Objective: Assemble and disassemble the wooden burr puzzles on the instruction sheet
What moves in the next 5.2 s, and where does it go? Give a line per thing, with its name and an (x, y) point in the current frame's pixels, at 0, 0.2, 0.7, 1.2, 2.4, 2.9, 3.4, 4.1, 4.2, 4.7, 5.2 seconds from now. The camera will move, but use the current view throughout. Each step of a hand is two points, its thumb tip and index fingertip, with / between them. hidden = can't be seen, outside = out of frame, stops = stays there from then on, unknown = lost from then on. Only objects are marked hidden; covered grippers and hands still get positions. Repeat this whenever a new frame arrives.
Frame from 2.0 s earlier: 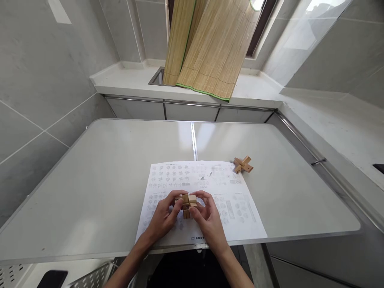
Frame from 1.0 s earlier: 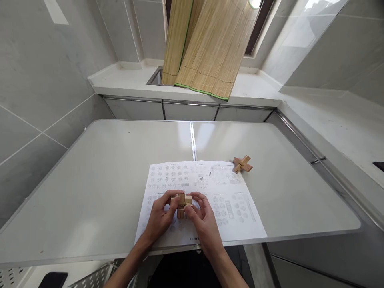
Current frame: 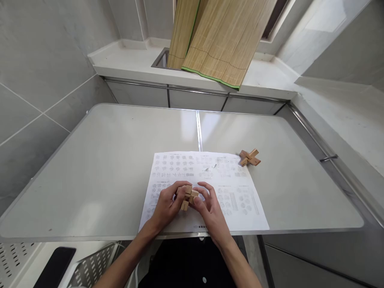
light wooden block burr puzzle: (188, 197) (189, 198) (197, 202) (193, 198) (251, 172) stops
left hand: (185, 188)/(191, 187) (186, 190)/(191, 187) (202, 218)/(201, 192) (200, 211)/(196, 186) (162, 189)/(161, 183) (154, 185)/(150, 182) (143, 183)/(140, 179) (145, 186)/(146, 185) stops
right hand: (198, 197)/(199, 185) (201, 194)/(199, 185) (203, 195)/(201, 185) (201, 193)/(195, 198) (258, 177)/(256, 183) (245, 197)/(242, 206) (243, 198)/(242, 208) (245, 199)/(242, 206) (245, 199)/(242, 206) (243, 198)/(241, 206) (241, 198)/(239, 206)

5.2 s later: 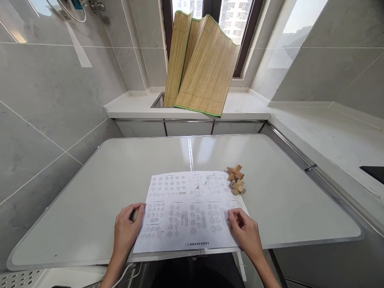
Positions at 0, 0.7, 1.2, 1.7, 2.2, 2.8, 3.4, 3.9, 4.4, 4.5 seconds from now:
brown wooden cross puzzle: (235, 173) (235, 173) (235, 173) (235, 173) (227, 167) (188, 213) (187, 216) (183, 215) (182, 222) (182, 222)
left hand: (143, 207)/(145, 207) (143, 206)/(145, 206) (144, 207)/(145, 207) (143, 209)/(145, 209) (143, 209)/(145, 208) (193, 230)/(186, 198) (193, 235)/(183, 199) (188, 226)/(180, 201) (193, 244)/(183, 205) (193, 245)/(181, 204)
right hand: (228, 212)/(230, 222) (231, 210)/(232, 220) (250, 184)/(250, 189) (239, 174)/(243, 181) (235, 171)/(234, 178) (199, 216)/(199, 220) (199, 217)/(196, 215) (190, 213)/(193, 219) (189, 218)/(192, 230) (188, 217)/(193, 230)

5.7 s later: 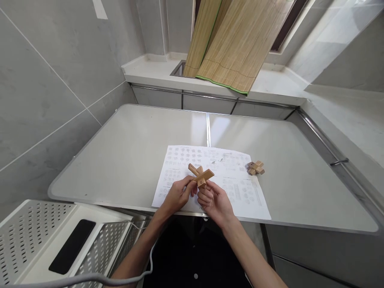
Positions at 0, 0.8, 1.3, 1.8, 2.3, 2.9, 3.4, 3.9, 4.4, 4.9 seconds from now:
brown wooden cross puzzle: (201, 176) (224, 171) (224, 173) (225, 173) (221, 185) (219, 194) (212, 178) (211, 181) hidden hidden
flat notched wooden piece: hidden (197, 166) (177, 151) (177, 150) (194, 150) stops
flat slotted wooden piece: hidden hidden hidden hidden hidden hidden hidden hidden (223, 180) (201, 182)
left hand: (195, 181)/(198, 187) (190, 173)/(192, 178) (172, 152)/(170, 160) (172, 152)/(167, 156) (216, 171)/(217, 182) (208, 178)/(207, 189) (200, 169)/(199, 179) (199, 170)/(197, 181) (186, 168)/(184, 178) (187, 174)/(181, 180)
right hand: (205, 180)/(209, 191) (229, 174)/(226, 185) (229, 176)/(223, 187) (229, 176)/(223, 187) (230, 187)/(219, 193) (225, 192)/(214, 187) (217, 175)/(209, 174) (217, 179)/(206, 171) (225, 178)/(216, 177) (201, 175)/(206, 184)

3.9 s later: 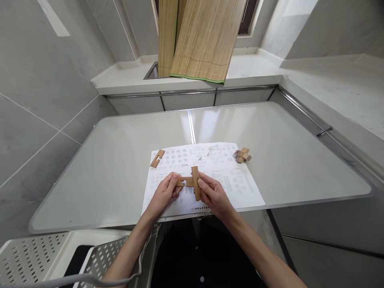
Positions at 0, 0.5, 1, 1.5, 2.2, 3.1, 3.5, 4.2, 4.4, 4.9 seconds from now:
flat notched wooden piece: hidden (175, 177) (174, 174) (176, 170) (170, 162) (153, 160) stops
flat slotted wooden piece: hidden (208, 179) (188, 185) (185, 180) (174, 166) (159, 162) stops
left hand: (179, 174)/(181, 185) (167, 175)/(168, 185) (172, 179)/(167, 187) (185, 185)/(183, 176) (173, 169)/(172, 156) (146, 178)/(144, 172) (148, 188)/(151, 190) stops
right hand: (198, 180)/(190, 173) (207, 176)/(201, 177) (186, 177)/(194, 185) (193, 184)/(192, 187) (225, 181)/(223, 184) stops

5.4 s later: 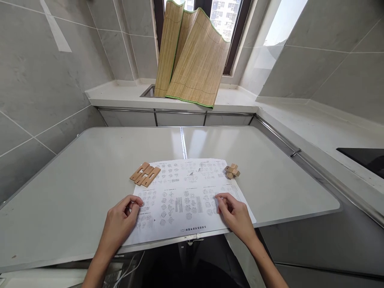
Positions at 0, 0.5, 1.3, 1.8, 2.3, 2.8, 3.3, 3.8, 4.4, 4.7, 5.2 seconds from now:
light wooden block burr puzzle: (232, 171) (230, 169) (194, 162) (187, 162) (186, 165) (185, 162) (184, 164) (184, 167) (188, 157) (189, 157) (186, 160)
left hand: (137, 205)/(140, 208) (137, 205)/(140, 208) (144, 205)/(147, 210) (193, 168)/(190, 156) (196, 173)/(191, 158) (194, 169)/(188, 156) (194, 171)/(188, 158) (193, 175)/(188, 162) (190, 172)/(181, 162) (191, 168)/(184, 159) (183, 162)/(184, 162)
right hand: (218, 198)/(215, 202) (232, 171)/(237, 173) (198, 157)/(202, 163) (194, 162)/(191, 164) (188, 169)/(193, 168) (189, 165)/(187, 164) (189, 166)/(188, 164) (189, 168)/(187, 165) (193, 160)/(192, 158) (193, 160)/(191, 158) (192, 162)/(189, 163)

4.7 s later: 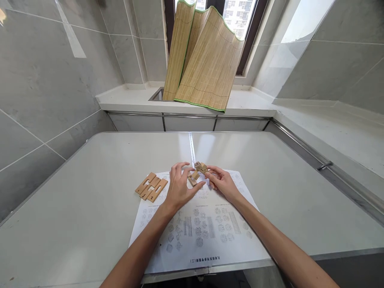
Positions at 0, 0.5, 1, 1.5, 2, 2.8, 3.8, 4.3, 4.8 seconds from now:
light wooden block burr puzzle: (200, 169) (198, 172) (198, 172) (191, 184) (191, 178) (192, 185) (168, 193) stops
left hand: (203, 182)/(195, 171) (194, 175)/(195, 175) (194, 175)/(194, 174) (191, 173)/(188, 176) (181, 176)/(179, 182) (195, 189)/(199, 178) (156, 179)/(157, 175) (134, 174)/(136, 177) (139, 176)/(140, 178)
right hand: (206, 173)/(203, 169) (204, 177)/(201, 175) (204, 178)/(200, 177) (197, 187)/(195, 184) (205, 179)/(208, 180) (199, 183)/(197, 189) (208, 173)/(206, 181) stops

